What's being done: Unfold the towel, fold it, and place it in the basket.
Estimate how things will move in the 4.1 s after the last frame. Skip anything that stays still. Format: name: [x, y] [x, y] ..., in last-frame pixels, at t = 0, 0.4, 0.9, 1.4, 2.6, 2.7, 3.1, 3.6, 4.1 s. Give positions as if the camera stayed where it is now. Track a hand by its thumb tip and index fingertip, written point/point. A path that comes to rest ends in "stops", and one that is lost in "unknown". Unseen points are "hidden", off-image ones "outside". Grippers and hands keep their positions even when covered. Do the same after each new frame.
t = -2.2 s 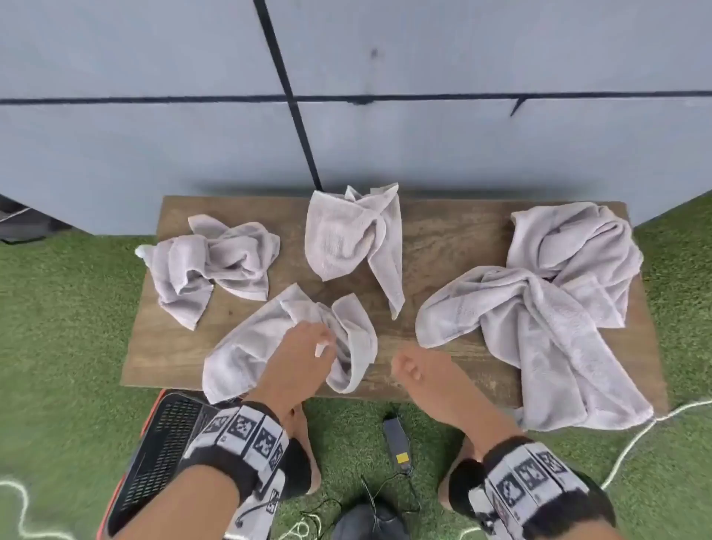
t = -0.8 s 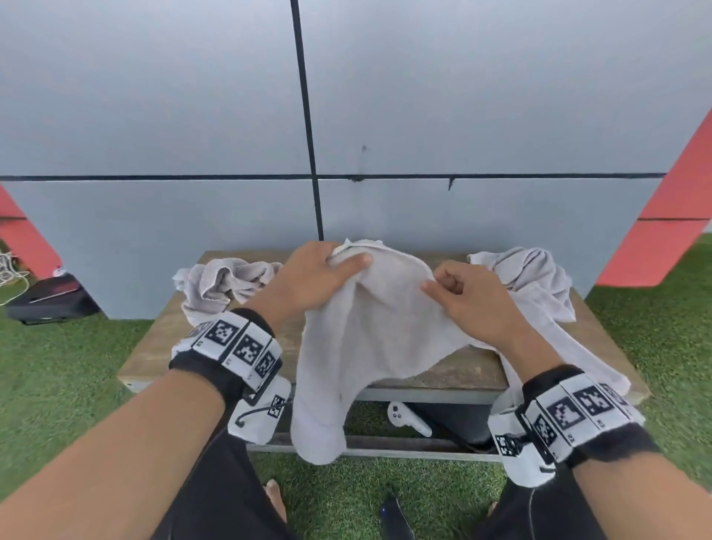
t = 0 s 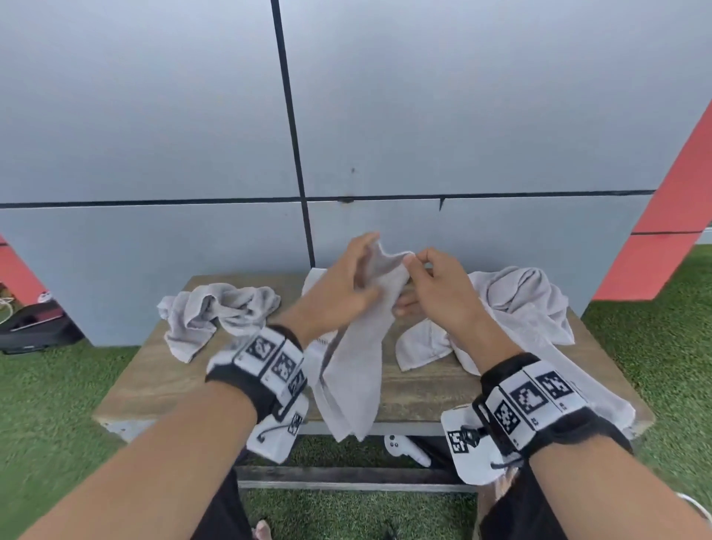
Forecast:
light grey towel with checkered stripe: [356, 345] [358, 360] [357, 376] [352, 363] [390, 365] [389, 364] [383, 351] [384, 352] [383, 333]
left hand: [382, 288]/[381, 242] [369, 303]/[364, 322] [404, 297]/[410, 307] [373, 300]/[351, 317] [368, 307]/[349, 323] [365, 290]/[358, 305] [381, 307]/[355, 317] [395, 291]/[393, 302] [358, 292]/[343, 303]
right hand: [407, 256]/[405, 270] [412, 288]/[413, 285] [402, 330]/[386, 302] [410, 300]/[409, 273] [399, 284]/[408, 296] [395, 292]/[396, 284] [401, 263]/[405, 278] [394, 292]/[386, 286] [431, 267]/[432, 266]

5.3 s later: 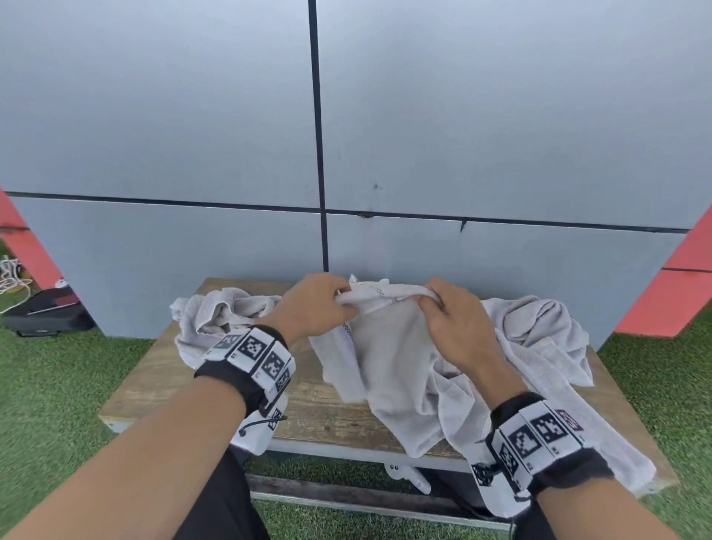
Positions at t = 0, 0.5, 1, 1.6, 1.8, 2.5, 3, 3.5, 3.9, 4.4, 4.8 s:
light grey towel with checkered stripe: [395, 362] [387, 388] [388, 389] [384, 381] [390, 400] [407, 374] [397, 403] [446, 242] [440, 228] [436, 241] [453, 230]
left hand: [350, 308]/[342, 311] [394, 305]/[387, 320] [381, 305]/[372, 318] [334, 337]/[310, 342] [342, 364]/[333, 371] [389, 348]/[394, 357] [391, 394]/[372, 395] [423, 211]/[406, 224] [393, 174]/[394, 184] [387, 203]/[377, 215] [395, 187]/[393, 198]
right hand: [422, 296]/[433, 312] [382, 305]/[382, 297] [381, 302]/[395, 292] [437, 316]/[439, 323] [457, 394]/[469, 394] [424, 350]/[418, 357] [420, 397]/[422, 408] [467, 224]/[470, 230] [490, 199]/[495, 203] [517, 220]/[513, 223] [543, 202]/[542, 192]

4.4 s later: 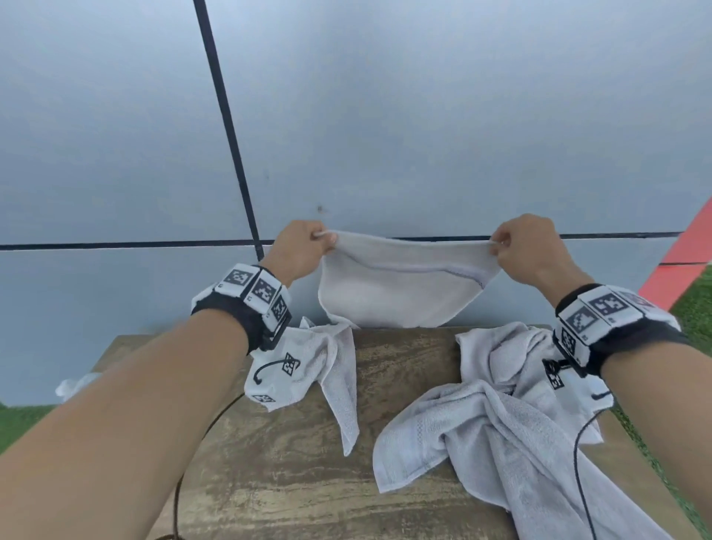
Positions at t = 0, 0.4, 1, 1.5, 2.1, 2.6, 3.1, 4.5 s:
light grey towel with checkered stripe: [400, 281] [421, 271] [436, 338] [456, 406] [439, 514] [427, 418] [425, 433] [309, 454]
left hand: [332, 236]/[321, 253] [339, 219]/[338, 233] [333, 307]/[328, 322] [310, 347]/[305, 371] [324, 433]/[327, 443] [346, 319]/[339, 325] [362, 351]/[359, 353] [147, 347]/[156, 348]
right hand: [499, 247]/[494, 250] [534, 228]/[531, 215] [566, 341]/[549, 343] [645, 380]/[638, 386] [569, 449]/[565, 461] [502, 325]/[514, 337] [480, 343]/[492, 347] [461, 347]/[459, 335]

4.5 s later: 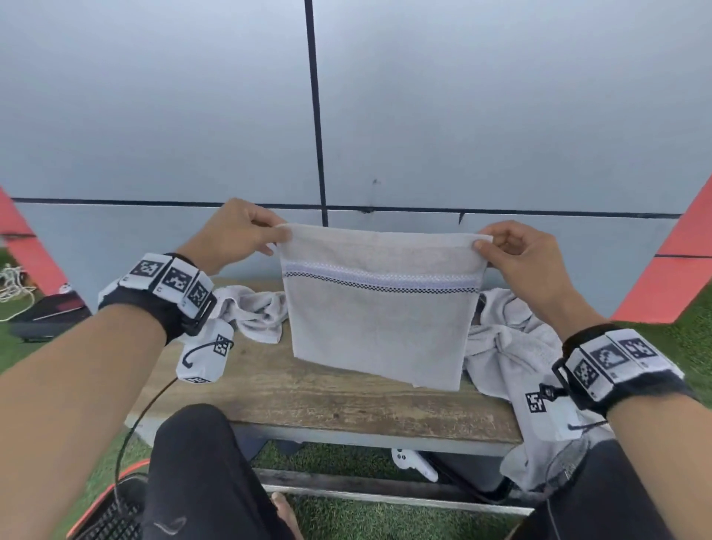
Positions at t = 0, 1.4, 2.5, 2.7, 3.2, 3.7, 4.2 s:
light grey towel with checkered stripe: [378, 306] [341, 385] [342, 390] [341, 389] [343, 389] [341, 388] [384, 394]
left hand: [289, 233]/[291, 236] [400, 373]/[399, 376] [400, 376]/[400, 380] [403, 376]/[402, 378] [403, 372]/[402, 375] [412, 375]/[407, 377] [378, 390]/[365, 395]
right hand: [478, 245]/[477, 240] [412, 373]/[408, 367] [410, 373]/[414, 369] [412, 372]/[411, 369] [415, 371]/[409, 367] [413, 372]/[411, 364] [420, 364]/[419, 358]

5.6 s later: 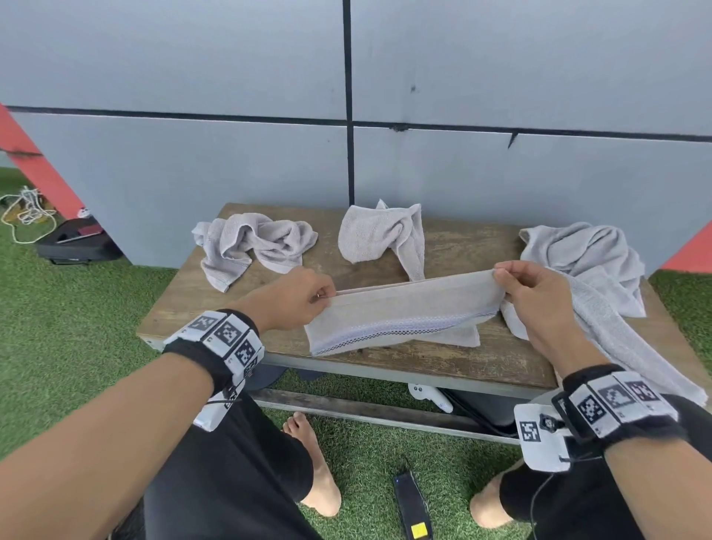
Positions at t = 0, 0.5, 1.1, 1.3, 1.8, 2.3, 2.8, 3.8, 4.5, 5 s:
light grey towel with checkered stripe: [403, 314] [398, 236] [387, 316] [377, 341] [373, 326] [374, 331] [359, 258] [352, 314] [356, 317] [357, 318]
left hand: [327, 299]/[330, 302] [304, 157]/[307, 158] [277, 295]/[283, 298] [276, 333]/[282, 328] [283, 294]/[284, 299] [300, 301]/[301, 298] [275, 241]/[272, 241] [270, 333]/[256, 338] [340, 303]/[338, 287] [353, 312]/[345, 283]
right hand: [498, 272]/[494, 268] [521, 148]/[520, 147] [497, 300]/[495, 301] [478, 334]/[478, 337] [444, 280]/[441, 287] [437, 288]/[437, 290] [446, 230]/[442, 230] [443, 329]/[453, 339] [376, 314]/[375, 299] [369, 314]/[379, 284]

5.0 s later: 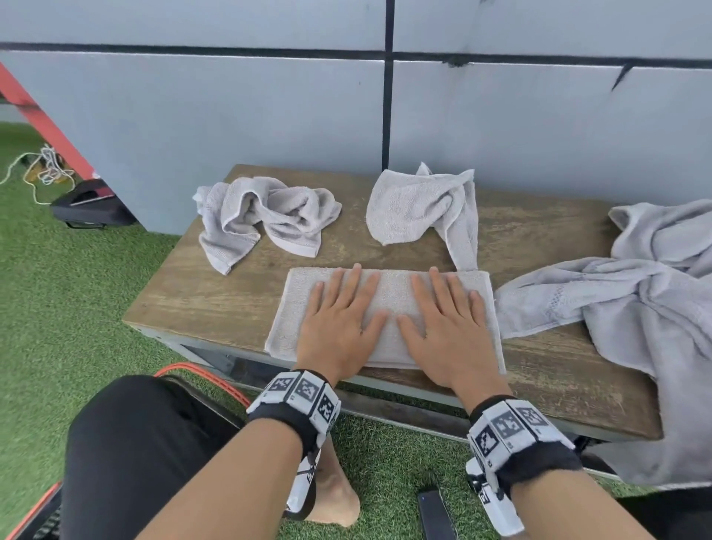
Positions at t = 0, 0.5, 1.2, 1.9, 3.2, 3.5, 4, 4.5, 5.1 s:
light grey towel with checkered stripe: [387, 317] [379, 318] [395, 321] [384, 321] [396, 325] [388, 315] [400, 346] [406, 342] [411, 337]
left hand: [383, 311]/[374, 271] [335, 308]/[320, 272] [406, 317]/[406, 279] [367, 310]/[357, 272] [339, 356]/[364, 320] [355, 316]/[354, 330] [369, 313]/[344, 342] [382, 297]/[363, 315] [372, 269]/[363, 295]
right hand: [404, 315]/[418, 274] [418, 312]/[452, 273] [460, 322]/[489, 289] [462, 323]/[473, 312] [408, 410]/[393, 347] [430, 332]/[425, 353] [444, 322]/[455, 356] [446, 314]/[455, 344] [460, 298]/[466, 331]

